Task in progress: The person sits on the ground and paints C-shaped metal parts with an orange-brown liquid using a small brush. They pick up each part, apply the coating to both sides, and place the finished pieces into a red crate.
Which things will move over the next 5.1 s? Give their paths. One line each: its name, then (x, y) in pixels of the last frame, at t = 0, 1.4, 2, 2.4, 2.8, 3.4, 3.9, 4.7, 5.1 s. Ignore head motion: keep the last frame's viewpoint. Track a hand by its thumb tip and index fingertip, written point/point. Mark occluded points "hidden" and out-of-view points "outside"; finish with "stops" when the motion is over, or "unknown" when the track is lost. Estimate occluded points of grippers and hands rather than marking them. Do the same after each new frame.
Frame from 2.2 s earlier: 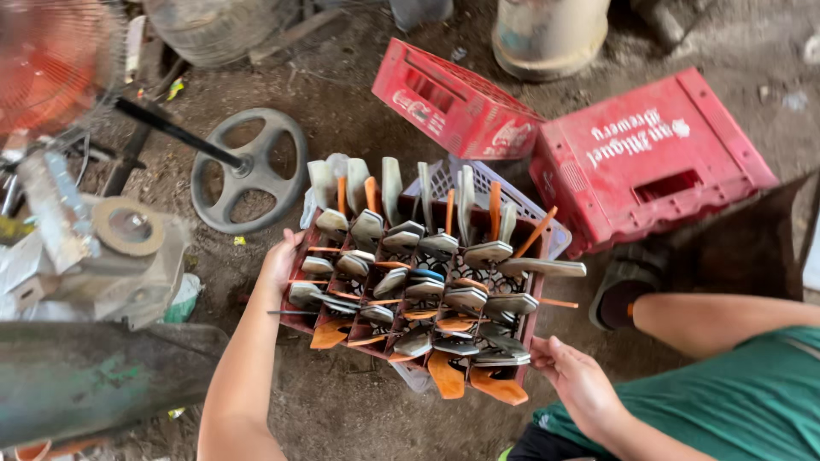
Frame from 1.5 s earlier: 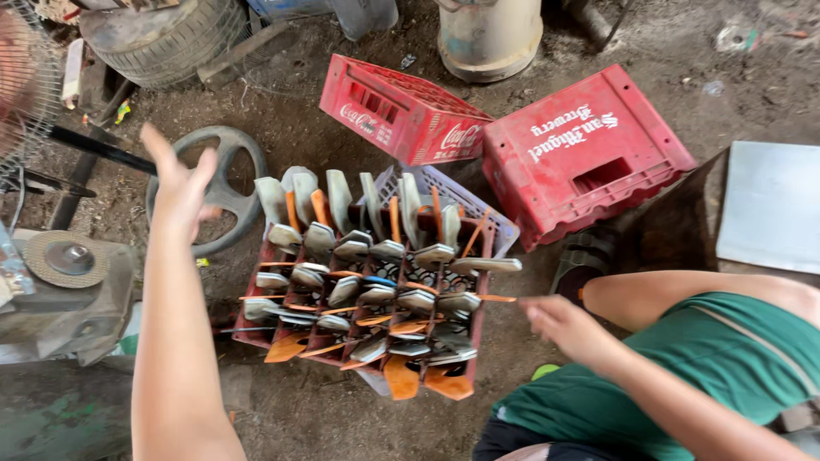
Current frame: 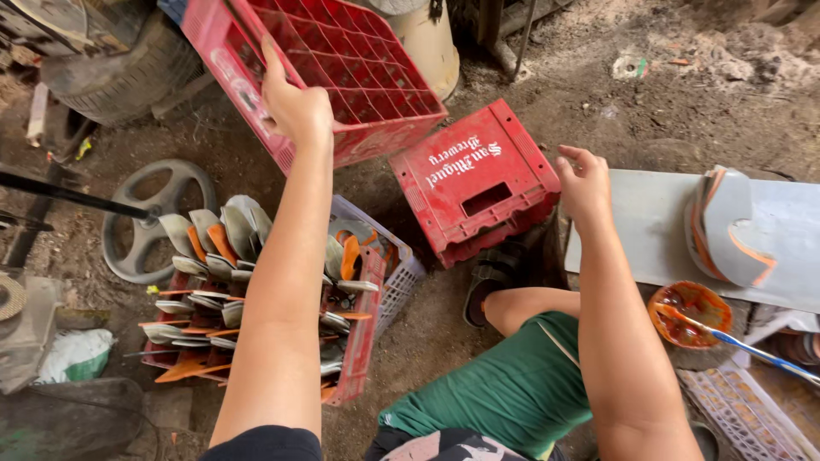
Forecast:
empty red Coca-Cola crate: (320, 70) (477, 166) stops
gray C-shaped parts held together: hidden hidden (731, 215) (744, 220) (751, 206) (651, 184) (638, 187) (675, 179) (714, 179)
orange C-shaped part: hidden hidden hidden hidden hidden hidden (649, 198) (689, 269) (689, 269)
left hand: (307, 95)/(256, 28) (506, 210)/(478, 167) (678, 227)/(687, 202) (680, 226)/(693, 199) (682, 231)/(690, 204) (643, 196)/(642, 207) (644, 210)/(639, 220) (666, 197)/(658, 183) (689, 203)/(691, 171)
right hand: (560, 160)/(564, 150) (695, 213)/(729, 204) (719, 253)/(748, 247) (726, 254)/(758, 249) (752, 230)/(774, 230) (665, 215)/(646, 218) (647, 218)/(640, 220) (698, 239)/(686, 205) (725, 239)/(696, 212)

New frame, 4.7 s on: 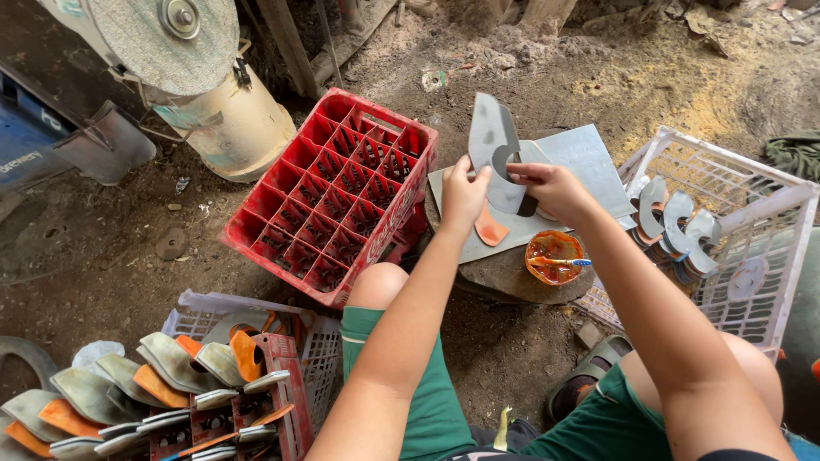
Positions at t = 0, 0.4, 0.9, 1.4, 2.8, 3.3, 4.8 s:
empty red Coca-Cola crate: (331, 196) (331, 196) (337, 189) (345, 206) (334, 210) stops
gray C-shaped parts held together: (489, 151) (510, 142) (516, 159) (523, 160) (597, 187) (594, 189) (552, 191)
blue and white toothbrush: (568, 262) (568, 262) (568, 262) (568, 262) (568, 262) (568, 262) (635, 230)
left hand: (489, 167)/(480, 158) (503, 165)/(494, 141) (355, 257)/(354, 227) (397, 228)/(382, 197) (559, 233)/(569, 194) (553, 236)/(561, 201) (520, 234)/(532, 202)
right hand: (525, 191)/(506, 168) (536, 182)/(511, 170) (520, 172)/(515, 168) (526, 177)/(522, 171) (639, 130)/(622, 155) (637, 133)/(609, 151) (646, 240)/(639, 233)

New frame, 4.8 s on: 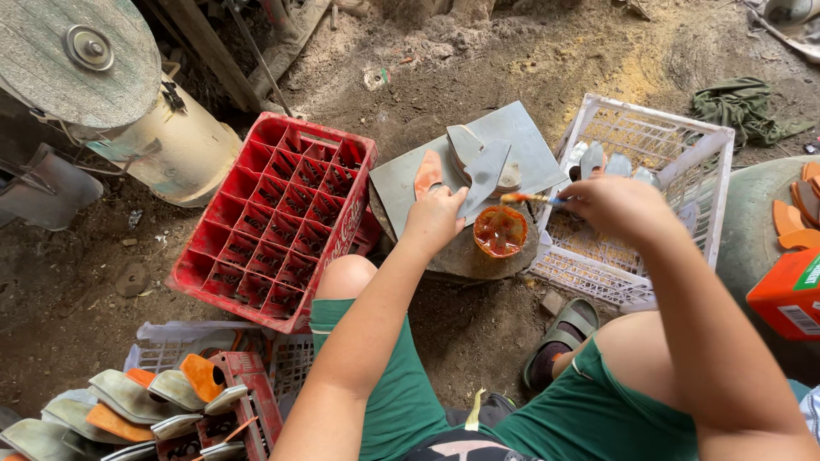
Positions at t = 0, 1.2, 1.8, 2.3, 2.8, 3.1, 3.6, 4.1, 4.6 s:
gray C-shaped parts held together: (482, 175) (494, 179) (502, 179) (507, 174) (498, 167) (497, 166) (497, 164) (510, 182) (496, 165)
blue and white toothbrush: (545, 200) (544, 177) (540, 178) (552, 168) (575, 156) (543, 173) (521, 191) (528, 182) (519, 198)
left hand: (461, 221)/(466, 189) (470, 215)/(477, 188) (473, 213)/(483, 188) (474, 211)/(485, 188) (468, 212)/(476, 187) (474, 209)/(473, 183) (468, 206)/(470, 189) (470, 204)/(480, 191) (468, 207)/(472, 185)
right hand: (570, 207)/(565, 202) (550, 204)/(547, 200) (545, 199)/(546, 195) (553, 198)/(552, 193) (583, 177)/(589, 166) (551, 194)/(553, 186) (538, 202)/(540, 198) (541, 199)/(542, 192) (538, 208)/(539, 203)

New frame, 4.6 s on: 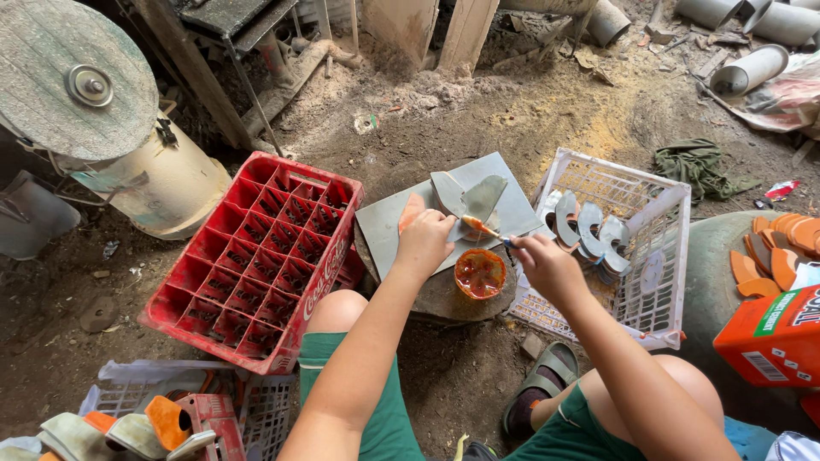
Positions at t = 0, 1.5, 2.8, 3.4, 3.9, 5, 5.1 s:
gray C-shaped parts held together: (478, 205) (465, 215) (451, 218) (462, 228) (458, 227) (448, 220) (449, 220)
blue and white toothbrush: (500, 237) (506, 218) (547, 225) (488, 249) (509, 223) (505, 270) (507, 274)
left hand: (451, 244)/(455, 222) (445, 221)/(468, 225) (426, 233)/(458, 229) (442, 237)/(463, 244) (433, 235)/(461, 237) (425, 231)/(452, 230) (427, 232)/(454, 231)
right hand: (518, 247)/(519, 242) (513, 230)/(516, 224) (565, 246)/(559, 246) (505, 250)/(508, 249) (509, 240)/(515, 239) (508, 277)/(517, 274) (510, 280)/(518, 276)

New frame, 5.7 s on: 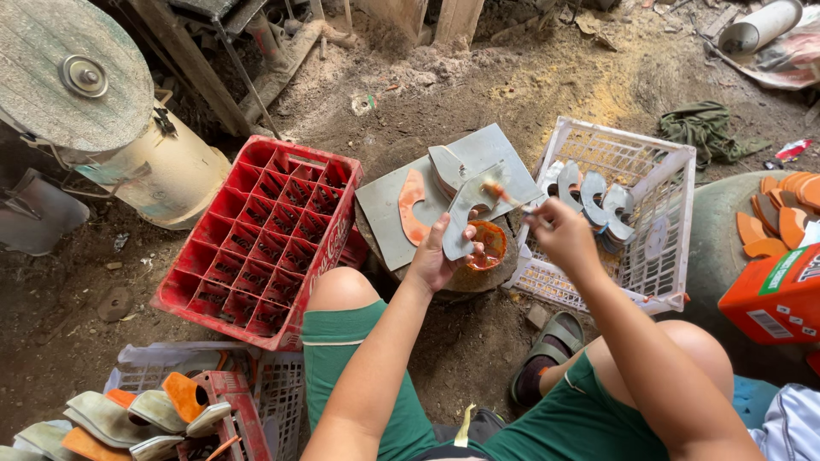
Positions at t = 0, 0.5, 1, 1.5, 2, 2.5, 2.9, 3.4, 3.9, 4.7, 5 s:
gray C-shaped parts held together: (466, 205) (463, 203) (464, 200) (460, 200) (473, 205) (459, 198) (458, 199) (462, 193) (481, 201) (495, 211) (462, 199)
blue and white toothbrush: (519, 205) (517, 207) (539, 191) (516, 204) (504, 215) (518, 200) (506, 213) (545, 178) (536, 194) (542, 182) (515, 236)
left hand: (443, 213)/(473, 216) (440, 211)/(468, 215) (437, 210)/(467, 212) (436, 209)/(467, 213) (447, 214)/(472, 219) (434, 209)/(464, 212) (435, 210)/(463, 212) (440, 213)/(469, 209) (469, 217)/(482, 220) (447, 234)/(462, 210) (435, 236)/(435, 209)
right hand: (526, 219)/(532, 218) (521, 218)/(529, 220) (545, 208)/(552, 206) (522, 223)/(526, 218) (511, 225)/(514, 222) (520, 218)/(528, 216) (519, 219)/(526, 216) (541, 198)/(540, 202) (512, 213)/(510, 220) (534, 198)/(535, 196) (521, 250)/(524, 238)

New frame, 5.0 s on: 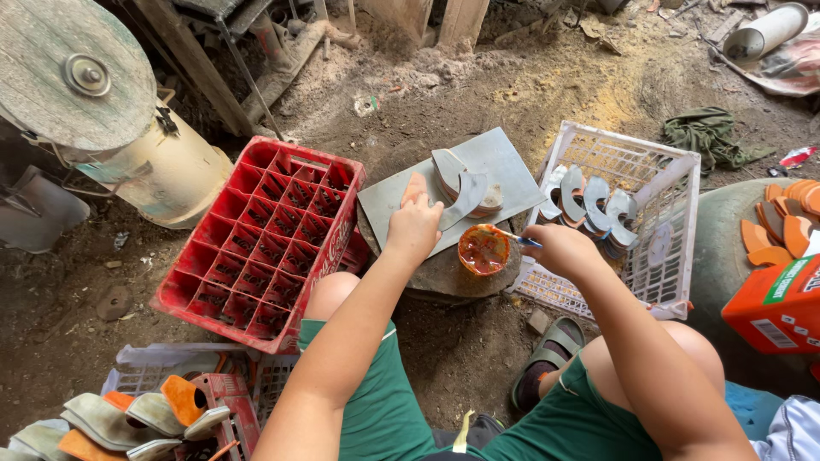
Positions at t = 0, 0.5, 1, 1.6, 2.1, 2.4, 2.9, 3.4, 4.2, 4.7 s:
gray C-shaped parts held together: (466, 200) (463, 201) (477, 199) (485, 205) (475, 197) (474, 201) (487, 198) (486, 194) (497, 212) (488, 205)
blue and white toothbrush: (519, 238) (530, 225) (507, 227) (528, 209) (512, 252) (523, 239) (505, 233) (535, 210) stops
left hand: (438, 236)/(439, 209) (443, 240)/(437, 218) (450, 227)/(451, 214) (453, 239)/(461, 208) (445, 237)/(447, 207) (445, 237)/(448, 212) (456, 234)/(461, 207) (451, 225)/(458, 202) (452, 240)/(466, 214) (449, 237)/(460, 209)
right hand: (524, 253)/(528, 241) (541, 240)/(542, 232) (520, 237)/(516, 232) (531, 228)/(528, 223) (523, 260)/(524, 254) (535, 251)/(536, 244) (522, 239)/(525, 236) (535, 231)/(539, 225) (541, 225)/(548, 219) (542, 227)/(546, 223)

